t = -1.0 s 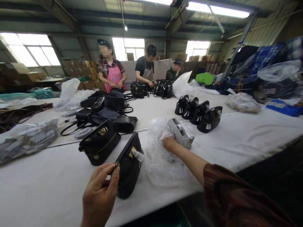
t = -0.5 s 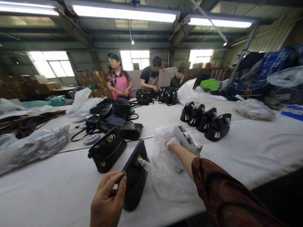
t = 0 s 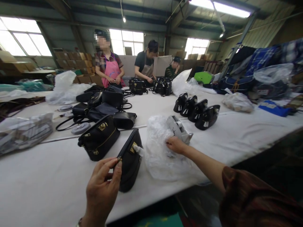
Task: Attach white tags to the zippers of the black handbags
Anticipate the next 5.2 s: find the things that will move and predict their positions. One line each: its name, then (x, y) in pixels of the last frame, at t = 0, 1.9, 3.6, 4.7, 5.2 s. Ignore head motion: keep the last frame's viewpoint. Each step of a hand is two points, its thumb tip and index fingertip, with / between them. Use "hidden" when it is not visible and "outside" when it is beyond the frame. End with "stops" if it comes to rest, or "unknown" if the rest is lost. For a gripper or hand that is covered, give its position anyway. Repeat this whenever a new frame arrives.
black handbag with gold clasp: (130, 161) (134, 158) (133, 159) (123, 159) (129, 161)
left hand: (121, 166)/(119, 161) (121, 164)/(118, 160) (121, 165)/(119, 161) (128, 168)/(127, 160) (121, 167)/(122, 163)

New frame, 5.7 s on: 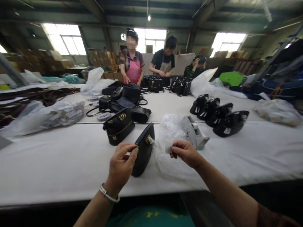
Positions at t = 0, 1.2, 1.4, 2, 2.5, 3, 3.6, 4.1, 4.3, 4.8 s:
black handbag with gold clasp: (143, 149) (135, 155) (135, 158) stops
small white tag: (168, 149) (136, 146) (138, 147) (138, 145) (139, 146) (141, 143) (138, 143) stops
left hand: (137, 150)/(138, 148) (131, 153)/(133, 144) (134, 151)/(138, 149) (133, 146)/(133, 153) (136, 151)/(139, 151) (137, 145)/(137, 150) (132, 150)/(134, 150) (134, 153)/(134, 150) stops
right hand: (171, 148)/(171, 152) (137, 149)/(136, 148) (139, 150)/(137, 150) (140, 149)/(139, 150) (141, 149)/(142, 151) (139, 148)/(139, 148) (138, 145)/(139, 148) (138, 145)/(139, 149) stops

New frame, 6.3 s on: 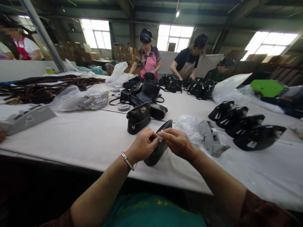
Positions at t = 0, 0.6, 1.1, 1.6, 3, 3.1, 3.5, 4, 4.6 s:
black handbag with gold clasp: (158, 148) (159, 147) (163, 141) (165, 135) (163, 143) (164, 143) (164, 142) stops
small white tag: (160, 137) (158, 136) (162, 140) (164, 143) (163, 136) (163, 136) (161, 134) (160, 134) (163, 136)
piece of clear tape: hidden hidden hidden hidden hidden hidden (222, 143) (222, 154) (161, 141)
left hand: (159, 139)/(158, 142) (160, 138)/(160, 142) (161, 142)/(163, 142) (162, 145)/(165, 143) (159, 141)/(159, 141) (160, 141)/(159, 140) (159, 140)/(156, 139) (158, 140)/(156, 139) (157, 141)/(159, 141)
right hand: (166, 139)/(158, 134) (165, 139)/(160, 141) (165, 140)/(165, 141) (167, 142)/(167, 143) unknown

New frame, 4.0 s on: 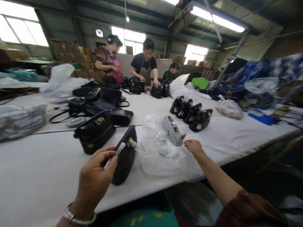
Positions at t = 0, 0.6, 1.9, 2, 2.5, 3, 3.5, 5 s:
black handbag with gold clasp: (125, 156) (123, 158) (119, 153) (119, 153) (119, 154) (119, 156) (119, 158) (117, 162)
piece of clear tape: (184, 144) (121, 158) hidden hidden hidden hidden hidden hidden
right hand: (186, 142)/(186, 146) (121, 159)/(119, 163) (120, 156)/(121, 162) (120, 156)/(122, 162) (120, 155)/(123, 159) (118, 156)/(120, 150) (119, 157)/(119, 157) (121, 156)/(118, 157)

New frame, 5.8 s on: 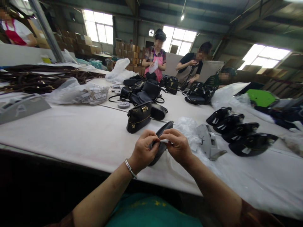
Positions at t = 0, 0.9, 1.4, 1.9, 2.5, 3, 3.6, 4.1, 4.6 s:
black handbag with gold clasp: (160, 145) (161, 143) (158, 146) (162, 138) (161, 140) (164, 136) (165, 134) (158, 146) (158, 146)
small white tag: (164, 140) (164, 139) (163, 139) (162, 134) (162, 134) (157, 134) (159, 138) (163, 133) (164, 135)
left hand: (159, 142)/(162, 143) (158, 141)/(156, 139) (159, 140)/(158, 142) (159, 146)/(161, 143) (159, 141)/(160, 139) (156, 138)/(157, 141) (155, 145)/(160, 136) (160, 135)/(160, 135) (164, 133)/(161, 137)
right hand: (165, 139)/(159, 139) (161, 140)/(158, 142) (161, 140)/(159, 144) (161, 135)/(168, 145) (161, 135)/(169, 145) (166, 141)/(162, 141) (159, 140)/(156, 140) (162, 135)/(162, 136) (164, 135)/(165, 141)

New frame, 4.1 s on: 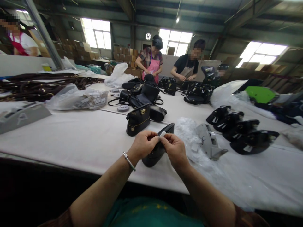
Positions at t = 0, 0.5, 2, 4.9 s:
black handbag with gold clasp: (157, 148) (157, 148) (160, 145) (155, 136)
small white tag: (162, 134) (163, 137) (158, 137) (153, 131)
left hand: (159, 137)/(159, 137) (163, 134)/(160, 139) (151, 134)/(151, 133) (161, 149)/(153, 136)
right hand: (160, 137)/(161, 138) (162, 137)/(164, 143) (174, 143)/(171, 140) (165, 139)/(164, 138)

